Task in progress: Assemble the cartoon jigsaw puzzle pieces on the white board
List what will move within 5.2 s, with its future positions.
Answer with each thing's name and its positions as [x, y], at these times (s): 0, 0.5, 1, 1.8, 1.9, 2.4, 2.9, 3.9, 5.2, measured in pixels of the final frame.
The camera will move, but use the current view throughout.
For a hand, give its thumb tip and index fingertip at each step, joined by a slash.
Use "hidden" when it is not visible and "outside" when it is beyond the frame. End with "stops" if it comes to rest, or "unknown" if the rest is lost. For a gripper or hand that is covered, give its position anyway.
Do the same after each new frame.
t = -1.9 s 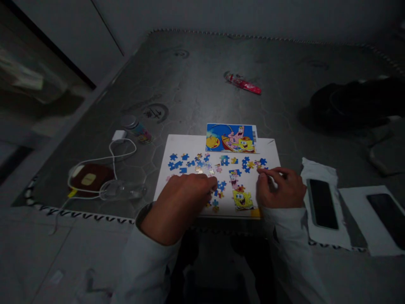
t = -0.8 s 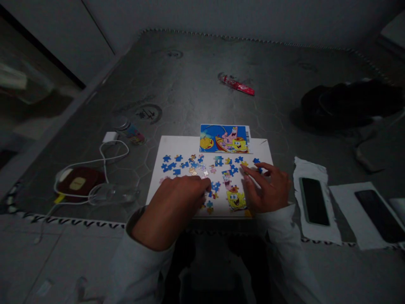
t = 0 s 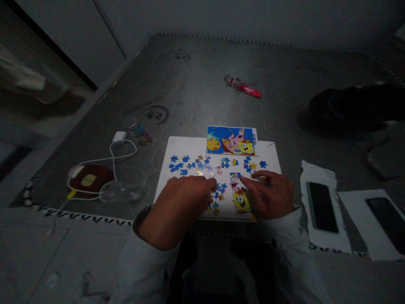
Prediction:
left hand: [205, 197]/[210, 192] [197, 190]/[200, 189] [198, 190]/[198, 188] [180, 184]/[182, 181] [179, 184]/[182, 181] [177, 185]/[182, 180] [203, 188]/[198, 187] [210, 190]/[200, 187] [213, 203]/[206, 196]
right hand: [249, 183]/[244, 180] [236, 202]/[238, 181] [232, 196]/[238, 177] [244, 186]/[241, 180] [244, 186]/[241, 180] [244, 186]/[242, 182] [246, 185]/[242, 183] [242, 189]/[239, 183] [240, 192]/[235, 181]

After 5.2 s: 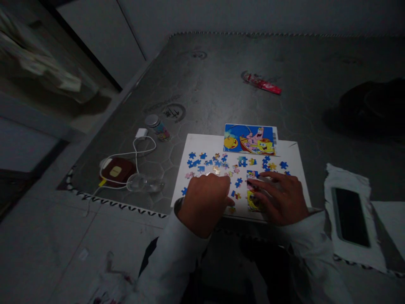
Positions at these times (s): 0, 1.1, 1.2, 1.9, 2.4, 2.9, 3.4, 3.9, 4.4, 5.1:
left hand: [229, 200]/[222, 193] [214, 169]/[212, 168] [215, 168]/[216, 167] [208, 174]/[226, 161] [208, 177]/[222, 173] [204, 178]/[216, 177] [199, 176]/[213, 173] [193, 169]/[196, 162] [190, 167]/[193, 161] [184, 164]/[191, 161]

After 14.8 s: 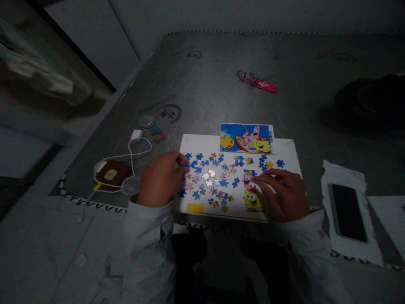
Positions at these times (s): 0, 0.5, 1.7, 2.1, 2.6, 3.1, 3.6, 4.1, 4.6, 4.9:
blue jigsaw puzzle piece: [235, 182] [235, 182] [235, 182] [235, 182] [235, 182] [235, 182] [242, 182] [249, 182] [257, 182] [255, 181]
left hand: [183, 166]/[185, 164] [183, 169]/[186, 164] [232, 184]/[234, 185] [247, 183]/[252, 181] [232, 176]/[237, 172] [231, 175]/[232, 174] [237, 182]/[236, 177] [241, 185]/[240, 183] [244, 177]/[248, 170] [249, 185]/[250, 178]
right hand: [261, 186]/[255, 179] [261, 186]/[254, 178] [262, 184]/[256, 178] [258, 186]/[259, 185] [261, 180]/[261, 179] [260, 181]/[259, 181] [259, 182]/[258, 181] [260, 182]/[259, 181] [261, 182]/[262, 183] [258, 179]/[262, 183]

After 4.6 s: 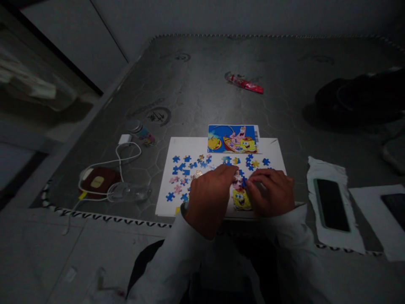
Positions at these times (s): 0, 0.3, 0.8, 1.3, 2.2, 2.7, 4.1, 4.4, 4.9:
left hand: [231, 177]/[236, 171] [237, 185]/[238, 178] [237, 183]/[239, 177] [237, 184]/[240, 179] [233, 184]/[234, 177] [231, 196]/[235, 183] [177, 181]/[183, 177] [177, 182]/[185, 179] [193, 182]/[194, 179]
right hand: [248, 181]/[249, 182] [246, 178]/[250, 182] [244, 177]/[251, 183] [245, 176]/[247, 175] [253, 175]/[253, 175] [254, 175]/[255, 175] [250, 176]/[252, 176] stops

